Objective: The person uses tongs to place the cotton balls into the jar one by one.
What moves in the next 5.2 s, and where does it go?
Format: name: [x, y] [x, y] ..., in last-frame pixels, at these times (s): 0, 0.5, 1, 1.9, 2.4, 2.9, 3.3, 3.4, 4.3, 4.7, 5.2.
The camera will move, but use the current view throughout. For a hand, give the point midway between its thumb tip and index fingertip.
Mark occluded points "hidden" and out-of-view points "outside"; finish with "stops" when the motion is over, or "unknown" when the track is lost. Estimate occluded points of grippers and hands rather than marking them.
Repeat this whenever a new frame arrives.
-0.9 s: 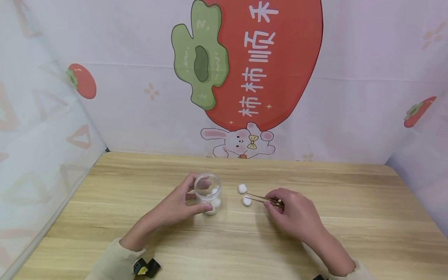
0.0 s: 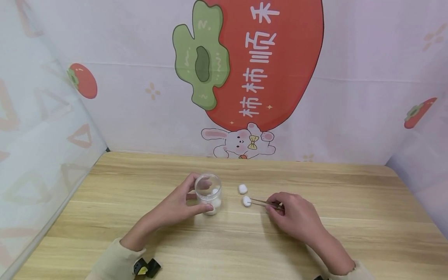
metal tweezers: [269, 205] [268, 205] [269, 205] [269, 203] [269, 198] [270, 189] [265, 185] [264, 185] [248, 182] [245, 184] [244, 185]
white cotton ball: [246, 201] [246, 202] [246, 203] [246, 200] [245, 194] [244, 183] [238, 180] [236, 178] [222, 178] [219, 180] [218, 182]
right hand: [267, 208] [267, 210] [267, 210] [268, 207] [268, 202] [269, 193] [265, 190] [263, 188] [248, 186] [245, 188] [244, 189]

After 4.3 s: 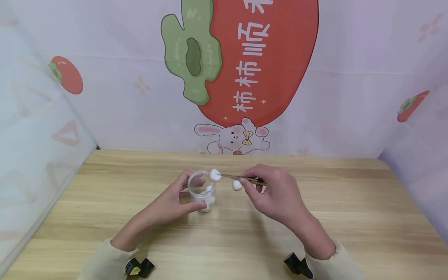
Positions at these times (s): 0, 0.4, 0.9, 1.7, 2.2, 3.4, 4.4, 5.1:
metal tweezers: [242, 179] [239, 181] [238, 181] [238, 182] [237, 182] [257, 186] stops
right hand: [242, 183] [239, 185] [238, 186] [237, 186] [236, 185] [256, 189] stops

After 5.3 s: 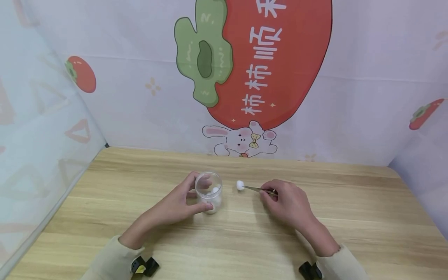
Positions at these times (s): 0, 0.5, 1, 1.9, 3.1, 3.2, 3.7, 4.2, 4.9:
metal tweezers: [262, 191] [262, 183] [264, 178] [255, 183] [246, 186] stops
white cotton ball: [240, 185] [238, 177] [238, 171] [228, 177] [219, 179] [219, 179] [218, 181] stops
right hand: [262, 193] [261, 187] [263, 182] [255, 187] [246, 190] [246, 190] [244, 192] stops

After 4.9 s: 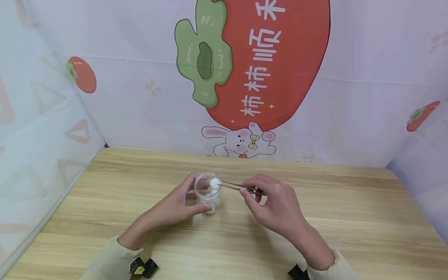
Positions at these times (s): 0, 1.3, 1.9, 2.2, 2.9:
metal tweezers: [242, 187] [253, 192] [252, 205] [257, 208] [256, 212]
right hand: [241, 192] [253, 197] [251, 200] [257, 197] [257, 204]

